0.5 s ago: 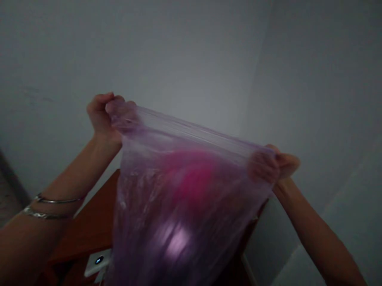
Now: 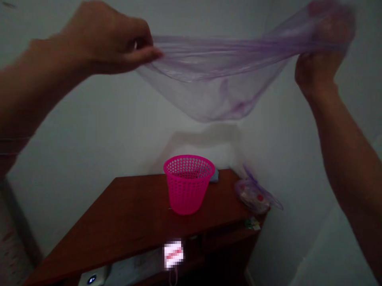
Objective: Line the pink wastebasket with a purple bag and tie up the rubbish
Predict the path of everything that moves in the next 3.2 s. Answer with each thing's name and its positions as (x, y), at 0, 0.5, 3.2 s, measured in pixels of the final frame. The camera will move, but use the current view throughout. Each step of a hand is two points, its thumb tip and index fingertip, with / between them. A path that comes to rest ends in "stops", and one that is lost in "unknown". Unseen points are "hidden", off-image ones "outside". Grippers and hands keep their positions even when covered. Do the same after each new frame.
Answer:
empty purple plastic bag: (227, 71) (209, 89) (188, 166)
left hand: (156, 76)/(145, 73) (159, 93)/(157, 93) (162, 156)/(166, 158)
right hand: (278, 64)/(260, 84) (258, 89)/(253, 82) unknown

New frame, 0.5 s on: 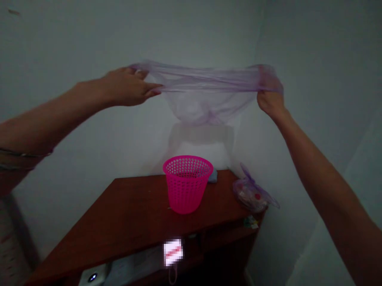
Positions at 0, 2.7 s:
empty purple plastic bag: (206, 91) (186, 166)
left hand: (158, 95)/(156, 95) (161, 157)/(164, 159)

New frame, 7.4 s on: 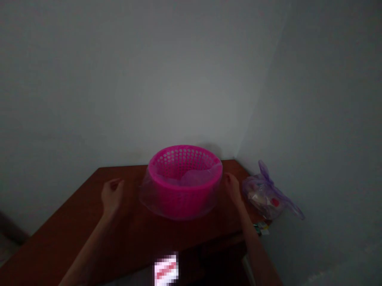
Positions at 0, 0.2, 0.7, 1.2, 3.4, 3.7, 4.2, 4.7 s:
empty purple plastic bag: (182, 181) (182, 181) (186, 180) (185, 180) (183, 181) (184, 182) (183, 180) (186, 169)
left hand: (129, 180)/(127, 180) (147, 162)/(150, 160) (190, 196)/(194, 189) (179, 200)/(189, 191) (151, 198)/(131, 193) (159, 202)/(140, 191) (146, 195)/(141, 189) (151, 164)/(148, 159)
right hand: (229, 176)/(226, 171) (237, 174)/(236, 163) (225, 177)/(215, 160) (226, 177)/(216, 163) (212, 200)/(220, 190) (216, 199)/(223, 195) (216, 198)/(221, 196) (220, 175)/(223, 178)

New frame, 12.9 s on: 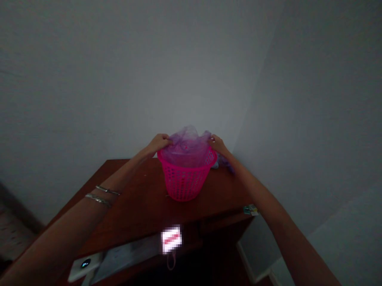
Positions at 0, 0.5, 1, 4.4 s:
purple bag of rubbish: (188, 151) (181, 146) (177, 172) hidden
left hand: (172, 143)/(172, 145) (125, 122)/(129, 120) unknown
right hand: (207, 141)/(205, 141) (224, 137)/(224, 136) (232, 186)/(228, 193) unknown

